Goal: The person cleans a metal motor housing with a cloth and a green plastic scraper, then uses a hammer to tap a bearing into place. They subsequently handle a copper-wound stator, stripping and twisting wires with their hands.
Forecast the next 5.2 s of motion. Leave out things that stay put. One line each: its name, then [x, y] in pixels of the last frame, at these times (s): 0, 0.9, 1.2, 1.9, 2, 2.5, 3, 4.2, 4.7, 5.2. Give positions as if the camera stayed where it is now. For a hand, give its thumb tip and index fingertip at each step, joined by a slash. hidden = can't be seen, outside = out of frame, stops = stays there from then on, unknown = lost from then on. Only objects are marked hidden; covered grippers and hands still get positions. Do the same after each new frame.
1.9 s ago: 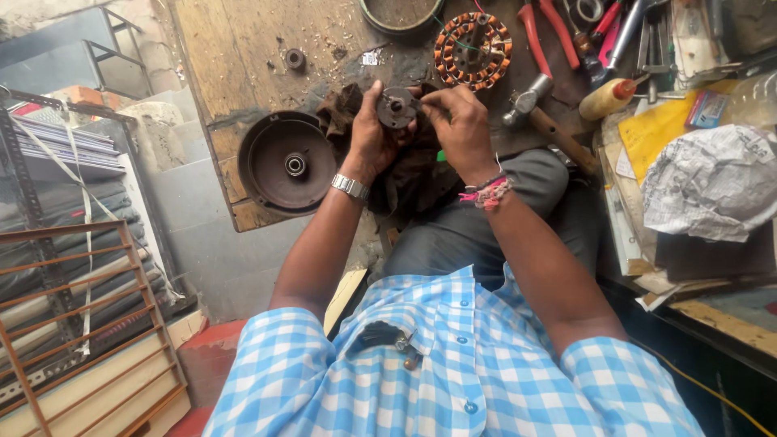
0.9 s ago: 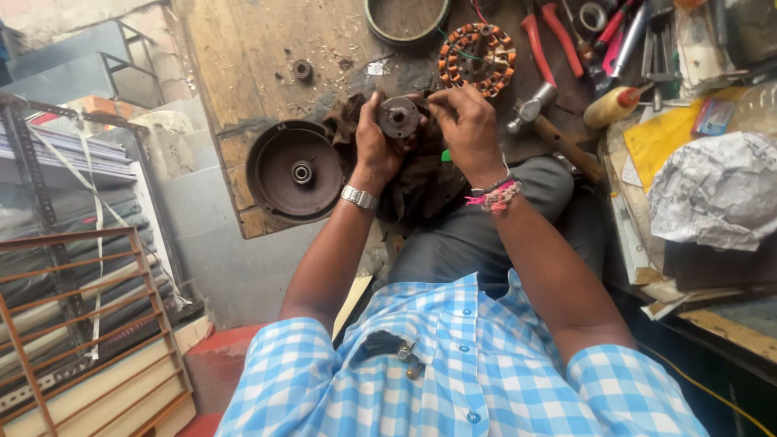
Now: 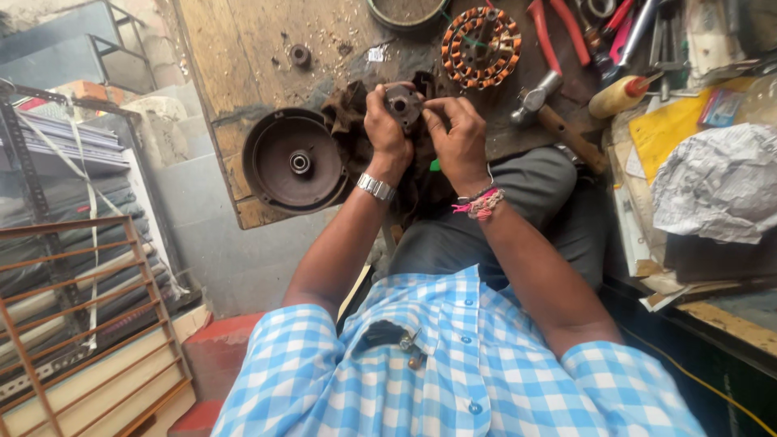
green plastic scraper: [435, 164] [434, 142] [441, 143] [441, 154] [441, 160] hidden hidden [447, 164] hidden hidden
right hand: [422, 116]/[426, 110] [425, 103]/[429, 97] [428, 102]/[433, 94] [425, 115]/[430, 110] [423, 114]/[428, 108] [421, 110]/[427, 105] [420, 113]/[426, 107] [427, 110]/[432, 106] [428, 106]/[432, 98] [428, 99]/[431, 90]

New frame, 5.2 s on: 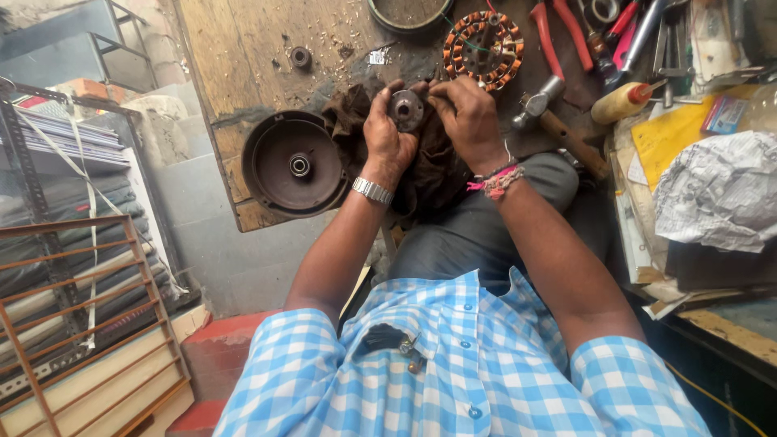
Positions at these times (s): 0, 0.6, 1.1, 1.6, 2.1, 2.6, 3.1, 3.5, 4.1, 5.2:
right hand: [430, 101]/[433, 92] [425, 111]/[429, 104] [430, 110]/[431, 104] [424, 116]/[427, 107] [424, 119]/[426, 111] [423, 116]/[427, 111] [436, 87]/[435, 78] [422, 95]/[426, 86] [427, 113]/[430, 106] [415, 121]/[415, 113]

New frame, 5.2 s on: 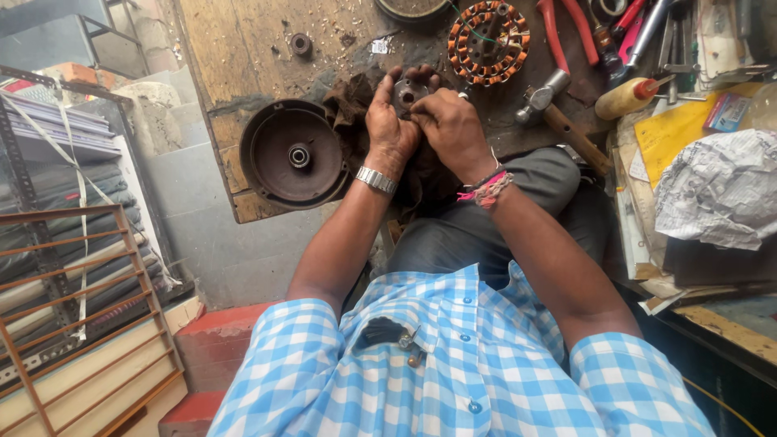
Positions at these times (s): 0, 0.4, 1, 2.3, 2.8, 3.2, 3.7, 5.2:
small round metal flange: [409, 96] [405, 83] [397, 60] [419, 85] [423, 87] [416, 96] [418, 95] [421, 89]
green plastic scraper: hidden [439, 151] [436, 129] [438, 132] [451, 113] [459, 144] [458, 159] [450, 159]
right hand: [418, 113]/[419, 105] [426, 99]/[433, 84] [439, 84]/[444, 73] [442, 87]/[446, 82] [436, 66]/[440, 56] [440, 93]/[445, 83] [439, 105]/[443, 99] [428, 105]/[432, 97]

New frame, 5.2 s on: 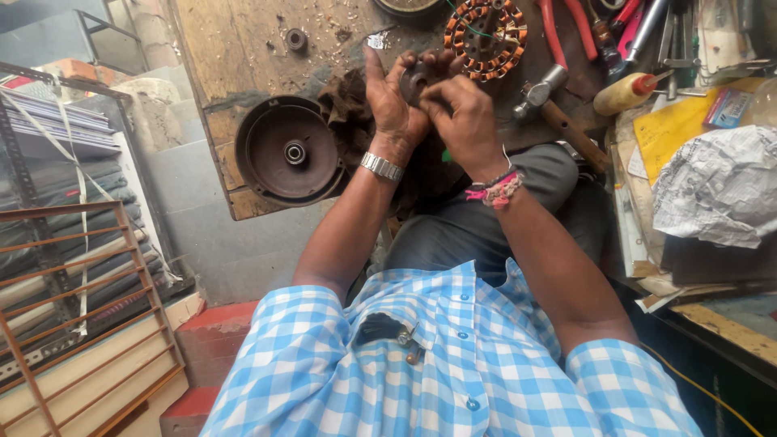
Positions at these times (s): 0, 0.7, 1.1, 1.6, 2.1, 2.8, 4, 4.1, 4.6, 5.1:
small round metal flange: [416, 84] [415, 80] [414, 87] [411, 90] [408, 85] [409, 87] [339, 61] [353, 63] [414, 76] [477, 89]
green plastic scraper: [446, 155] [457, 119] [455, 141] [457, 150] [446, 161] hidden hidden hidden [584, 43] [584, 43]
large dark brown cloth: [420, 158] [420, 158] [420, 158] [420, 158] [420, 158] [420, 158] [420, 158] [420, 158] [420, 158] [418, 116]
left hand: [360, 53]/[408, 63] [355, 49]/[404, 48] [365, 50]/[406, 50] [367, 54]/[404, 57] [366, 53]/[402, 56] [363, 52]/[394, 61] [307, 33]/[331, 31] [324, 31]/[342, 28] [404, 69]/[378, 35] [407, 102]/[406, 97]
right hand: [423, 100]/[427, 92] [452, 72]/[455, 67] [437, 90]/[441, 84] [436, 98]/[440, 93] [425, 108]/[429, 100] [432, 103]/[430, 96] [553, 53]/[542, 32] [546, 48]/[542, 21] [474, 91]/[479, 86] [493, 98]/[492, 97]

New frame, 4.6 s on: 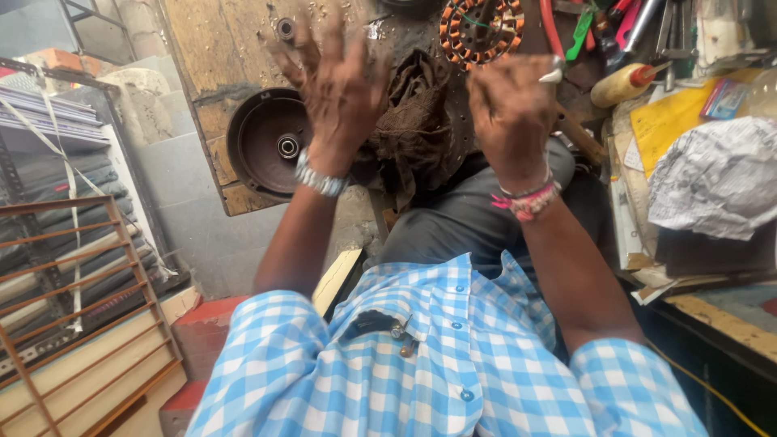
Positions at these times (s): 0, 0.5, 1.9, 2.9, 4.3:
small round metal flange: [412, 68] [471, 80] [444, 60] [379, 69] hidden
large dark brown cloth: [410, 121] [404, 111] [390, 105] [396, 107] [407, 105]
left hand: [395, 59]/[368, 24] [399, 94]/[397, 89] [364, 83]/[375, 74] [356, 62]/[361, 57] [395, 69]/[399, 59]
right hand: [467, 83]/[472, 77] [488, 90]/[487, 88] [462, 73]/[464, 71] [419, 150]/[440, 126] [475, 112]/[485, 80]

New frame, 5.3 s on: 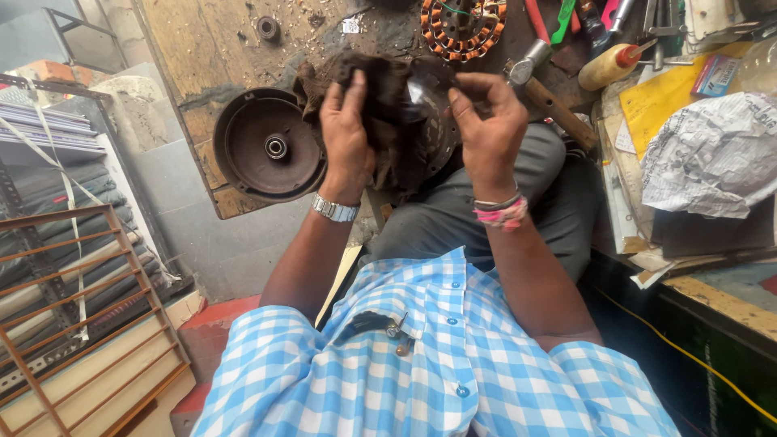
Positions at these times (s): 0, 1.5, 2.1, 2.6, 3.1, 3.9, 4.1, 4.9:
large dark brown cloth: [379, 107] [395, 95] [329, 99] [529, 69] [552, 62] [690, 234] [719, 237] [719, 237]
small brown rag: [306, 89] [306, 89] [330, 86] [350, 85] hidden hidden hidden hidden
left hand: [357, 77]/[365, 68] [396, 136]/[399, 98] [357, 120]/[331, 54] [319, 105]/[330, 88] [432, 189]/[467, 174] [376, 113]/[383, 87] [414, 89]/[414, 67] [424, 178]/[445, 153]
right hand: [449, 93]/[451, 79] [436, 127]/[426, 95] [348, 102]/[337, 56] [528, 68]/[562, 40] [577, 83]/[586, 49] [726, 186]/[747, 172] [529, 107]/[534, 95] [486, 90]/[490, 76]

